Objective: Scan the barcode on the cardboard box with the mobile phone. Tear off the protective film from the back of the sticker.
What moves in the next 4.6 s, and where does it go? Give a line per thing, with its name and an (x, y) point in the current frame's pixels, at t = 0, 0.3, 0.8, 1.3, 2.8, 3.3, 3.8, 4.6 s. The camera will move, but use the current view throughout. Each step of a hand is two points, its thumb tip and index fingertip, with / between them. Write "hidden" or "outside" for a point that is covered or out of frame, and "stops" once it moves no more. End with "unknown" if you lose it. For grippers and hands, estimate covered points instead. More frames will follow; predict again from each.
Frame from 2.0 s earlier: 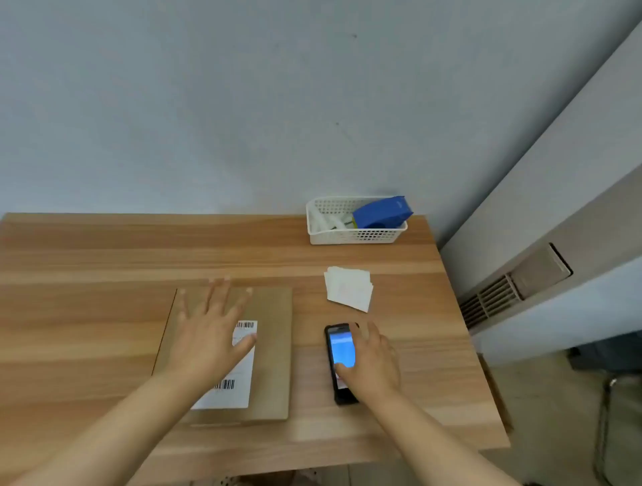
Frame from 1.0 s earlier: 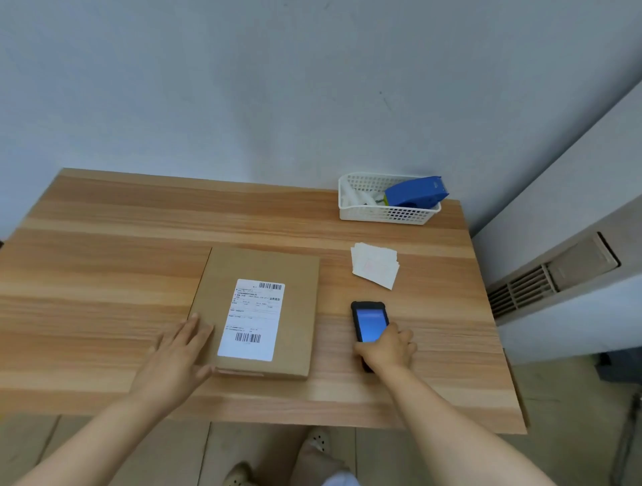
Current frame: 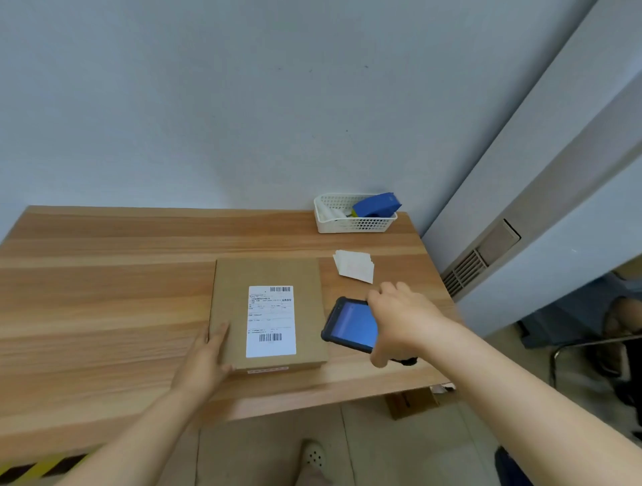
black mobile phone: (367, 330) (384, 363) (392, 391) (385, 382) (358, 315) stops
white sticker with red stamp: (355, 266) (355, 266) (355, 266) (355, 266) (355, 266) (355, 266) (354, 263) (338, 244)
left hand: (233, 364)/(224, 319) (231, 372)/(222, 326) (231, 374)/(221, 329) (230, 374)/(221, 329) (290, 333)/(283, 297) (305, 317)/(301, 285) (307, 311)/(305, 281) (310, 255)/(300, 236)
right hand: (377, 358)/(374, 315) (392, 394)/(384, 342) (399, 424)/(392, 365) (390, 415)/(386, 358) (349, 329)/(370, 310) (360, 281)/(361, 270) (370, 287)/(372, 280) (362, 229)/(361, 222)

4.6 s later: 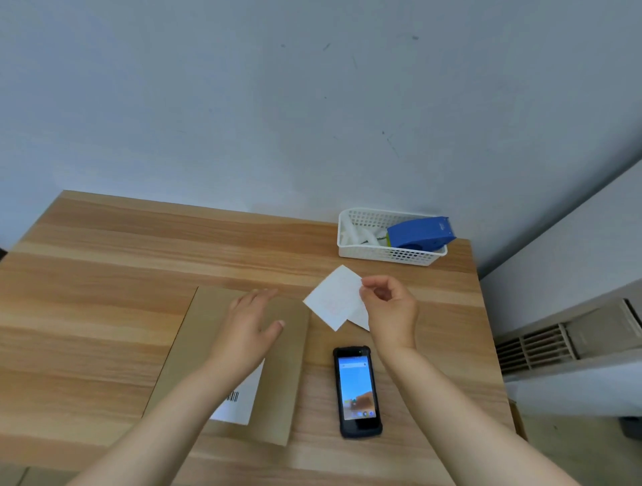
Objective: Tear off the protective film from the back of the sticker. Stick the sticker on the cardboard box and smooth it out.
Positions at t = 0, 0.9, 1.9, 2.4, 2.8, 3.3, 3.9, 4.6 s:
white sticker with red stamp: (336, 297) (261, 258) (172, 243) (294, 277) (395, 281) (418, 286) (389, 268) (304, 275)
translucent white sticker backing film: hidden hidden hidden (264, 269) (326, 256) (363, 232) stops
left hand: (279, 318)/(276, 285) (199, 272)/(198, 275) (149, 260)/(152, 265) (229, 266)/(225, 269) (303, 240)/(308, 244) (352, 222)/(353, 227) (375, 265)/(377, 258) (281, 265)/(283, 266)
right hand: (365, 289)/(362, 282) (283, 240)/(281, 226) (143, 260)/(146, 262) (311, 279)/(300, 282) (425, 298)/(417, 298) (433, 291)/(428, 290) (402, 270)/(399, 269) (315, 263)/(310, 263)

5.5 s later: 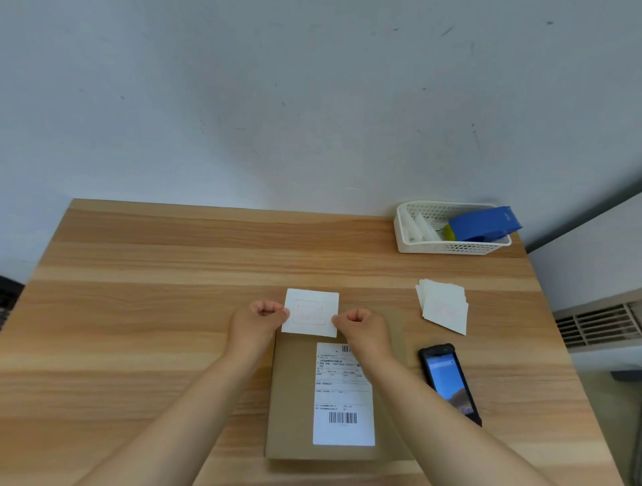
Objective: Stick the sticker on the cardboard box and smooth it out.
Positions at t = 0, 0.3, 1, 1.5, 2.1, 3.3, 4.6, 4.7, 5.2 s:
left hand: (287, 313)/(287, 313) (284, 316)/(285, 319) (283, 316)/(283, 323) (283, 317)/(282, 324) (300, 331)/(283, 304) (299, 328)/(310, 290) (295, 328)/(305, 292) (292, 326)/(298, 294) (288, 299)/(299, 302)
right hand: (334, 318)/(337, 326) (332, 323)/(332, 329) (335, 325)/(333, 334) (333, 326)/(331, 333) (312, 335)/(338, 323) (309, 320)/(315, 291) (335, 317)/(333, 295) (334, 317)/(333, 295) (337, 294)/(339, 296)

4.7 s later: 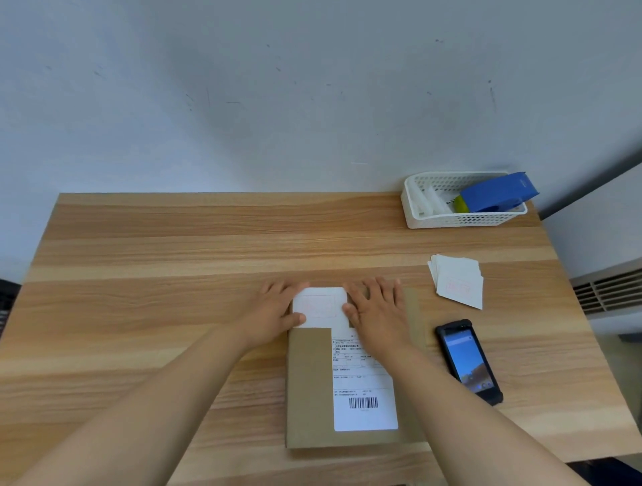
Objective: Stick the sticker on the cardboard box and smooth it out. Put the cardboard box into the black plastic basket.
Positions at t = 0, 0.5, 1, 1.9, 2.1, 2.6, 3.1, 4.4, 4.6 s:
brown cardboard box with shipping label: (357, 364) (357, 364) (357, 364) (357, 364) (357, 364) (357, 365) (363, 378) outside outside
white sticker with red stamp: (321, 308) (321, 308) (318, 308) (322, 309) (324, 309) (327, 318) (331, 341) hidden hidden
left hand: (304, 312)/(308, 279) (298, 285)/(309, 287) (297, 284)/(307, 287) (323, 310)/(306, 275) (310, 302)/(306, 277) (311, 333)/(291, 303) (353, 432)/(308, 381) unknown
right hand: (348, 301)/(344, 278) (349, 276)/(350, 278) (340, 282)/(350, 286) (335, 322)/(337, 287) (328, 341)/(327, 302) (407, 376)/(419, 335) (411, 452)/(421, 377) outside outside

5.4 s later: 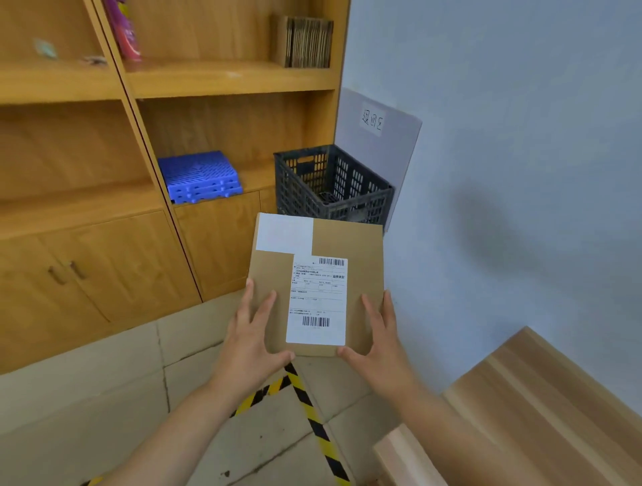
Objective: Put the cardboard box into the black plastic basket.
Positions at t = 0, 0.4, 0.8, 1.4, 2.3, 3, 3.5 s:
brown cardboard box with shipping label: (315, 285) (298, 219) (262, 177) (254, 147) (316, 134) (317, 174) (319, 186)
white sticker with red stamp: (284, 234) (271, 181) (240, 145) (244, 122) (317, 117) (323, 162) (327, 174)
left hand: (298, 352)/(269, 286) (287, 270)/(262, 222) (250, 216)/(231, 177) (240, 174)/(233, 144) (298, 146)/(304, 130) (299, 175)/(312, 168) (298, 185)/(314, 180)
right hand: (334, 345)/(368, 289) (316, 265)/(338, 221) (276, 215)/(297, 182) (261, 177)/(282, 156) (311, 152)/(331, 145) (309, 182)/(326, 182) (310, 197)/(325, 193)

